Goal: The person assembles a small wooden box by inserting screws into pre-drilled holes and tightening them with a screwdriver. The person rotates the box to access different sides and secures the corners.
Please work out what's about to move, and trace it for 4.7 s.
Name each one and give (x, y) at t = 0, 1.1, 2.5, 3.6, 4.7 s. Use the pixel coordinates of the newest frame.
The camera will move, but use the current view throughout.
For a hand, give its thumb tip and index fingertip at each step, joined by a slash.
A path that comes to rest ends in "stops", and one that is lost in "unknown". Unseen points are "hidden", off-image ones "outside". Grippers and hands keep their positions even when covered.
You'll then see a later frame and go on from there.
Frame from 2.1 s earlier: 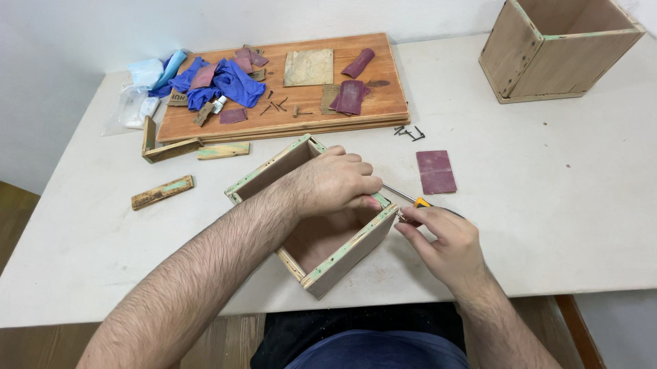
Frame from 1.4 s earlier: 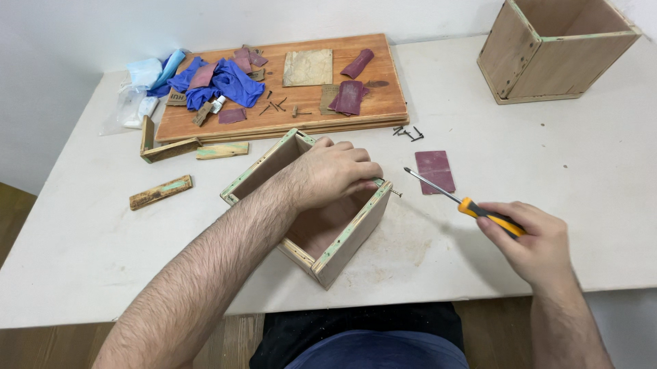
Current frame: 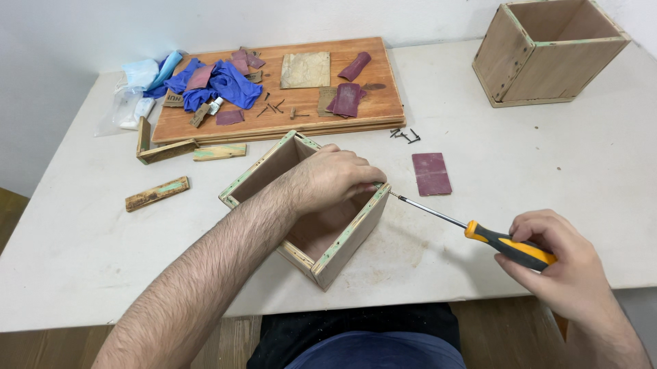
left hand: (375, 188)/(379, 185) (374, 185)/(356, 181) (370, 181)/(330, 167) stops
right hand: (502, 259)/(518, 248) (510, 276)/(525, 257) (509, 261)/(520, 232) (484, 265)/(495, 227) (508, 251)/(529, 241)

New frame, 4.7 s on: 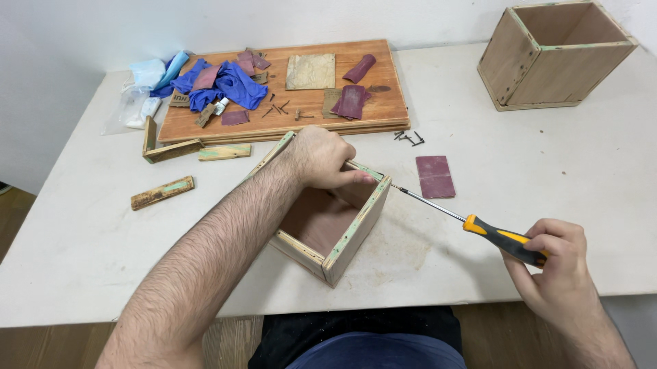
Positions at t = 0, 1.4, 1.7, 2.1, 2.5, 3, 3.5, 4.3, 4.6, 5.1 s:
right hand: (509, 254)/(530, 244) (506, 258)/(521, 240) (517, 246)/(517, 216) (511, 246)/(511, 241) (497, 255)/(515, 230) (489, 256)/(509, 238) (496, 246)/(497, 229) (485, 229)/(501, 219) (492, 240)/(487, 251) (492, 246)/(487, 242)

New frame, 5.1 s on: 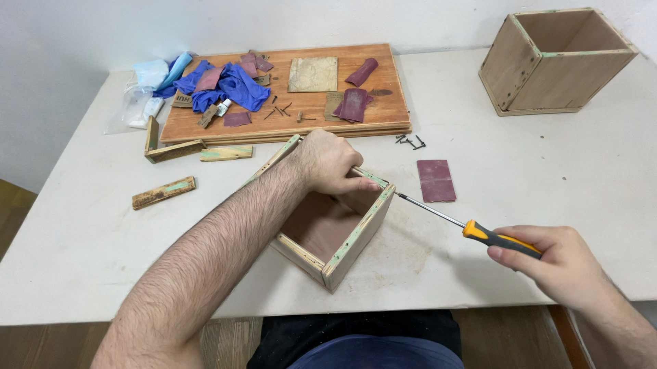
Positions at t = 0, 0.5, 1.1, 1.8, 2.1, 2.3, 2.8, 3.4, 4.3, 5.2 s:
right hand: (494, 252)/(489, 248) (489, 246)/(496, 229) (486, 241)/(496, 226) (489, 245)/(493, 226) (482, 266)/(486, 233) (485, 239)/(491, 222) (496, 239)/(498, 222) (488, 269)/(491, 233) (485, 241)/(487, 227) (486, 240)/(469, 237)

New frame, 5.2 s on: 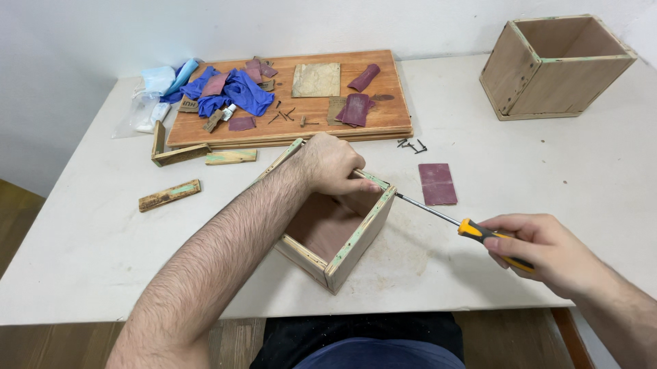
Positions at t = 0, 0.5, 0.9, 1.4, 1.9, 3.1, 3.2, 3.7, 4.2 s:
orange and black screwdriver: (468, 229) (469, 228) (467, 231) (465, 228) (467, 229) (462, 233) (464, 238) (454, 229) (441, 211)
left hand: (378, 190)/(342, 175) (379, 191)/(342, 177) (379, 191)/(342, 175) (378, 191)/(342, 176) (378, 190)/(342, 177) (376, 188)/(340, 175) (376, 188)/(341, 174) (380, 189)/(361, 156) (331, 282)/(326, 263)
right hand: (487, 243)/(470, 240) (481, 241)/(496, 227) (483, 265)/(483, 231) (488, 238)/(471, 243) (478, 238)/(490, 261) (469, 247)/(476, 268) (473, 251)/(485, 273) (461, 240)/(467, 230) (438, 214)/(447, 190)

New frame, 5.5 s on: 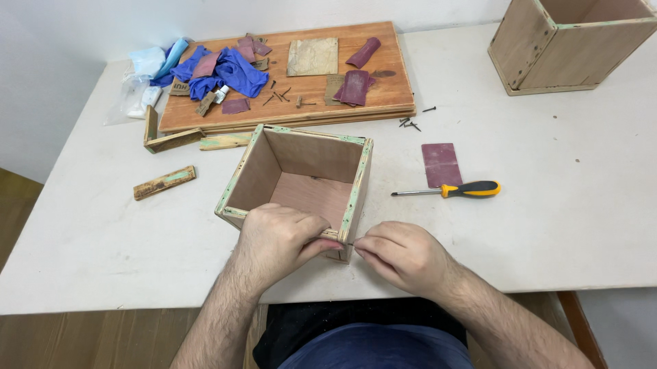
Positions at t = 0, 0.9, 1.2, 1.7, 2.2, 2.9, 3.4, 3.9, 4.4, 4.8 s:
small open wooden box with green-flecked edges: (298, 190) (288, 186) (274, 177) stops
orange and black screwdriver: (449, 191) (449, 191) (449, 191) (449, 191) (449, 191) (449, 191) (443, 197) (405, 231) stops
small dark screw: (351, 244) (345, 228) (340, 206) (325, 206) (327, 208) (321, 211) stops
left hand: (334, 245)/(325, 231) (334, 230)/(323, 219) (321, 212)/(309, 200) (309, 216)/(301, 200) (311, 217)/(300, 201) (311, 214)/(301, 199) (309, 217)/(281, 209) stops
right hand: (361, 249)/(355, 244) (351, 224)/(350, 221) (347, 211)/(343, 202) (332, 208)/(331, 206) (332, 216)/(333, 207) (379, 191)/(382, 177) (469, 211)/(463, 190) (431, 242)/(434, 223) (430, 238)/(432, 225) (433, 229)/(423, 222)

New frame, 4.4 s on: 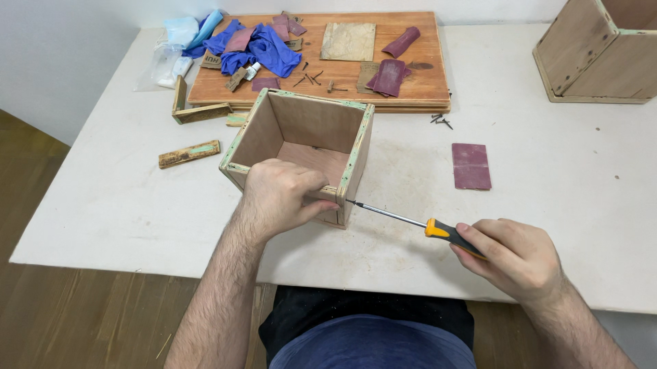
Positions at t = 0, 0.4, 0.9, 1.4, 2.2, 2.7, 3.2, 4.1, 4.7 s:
right hand: (458, 239)/(463, 226) (459, 231)/(450, 223) (469, 242)/(478, 219) (478, 257)/(487, 226) (481, 254)/(486, 231) (473, 251)/(480, 234) (472, 264)/(482, 229) (482, 251)/(475, 247) (478, 257)/(483, 231)

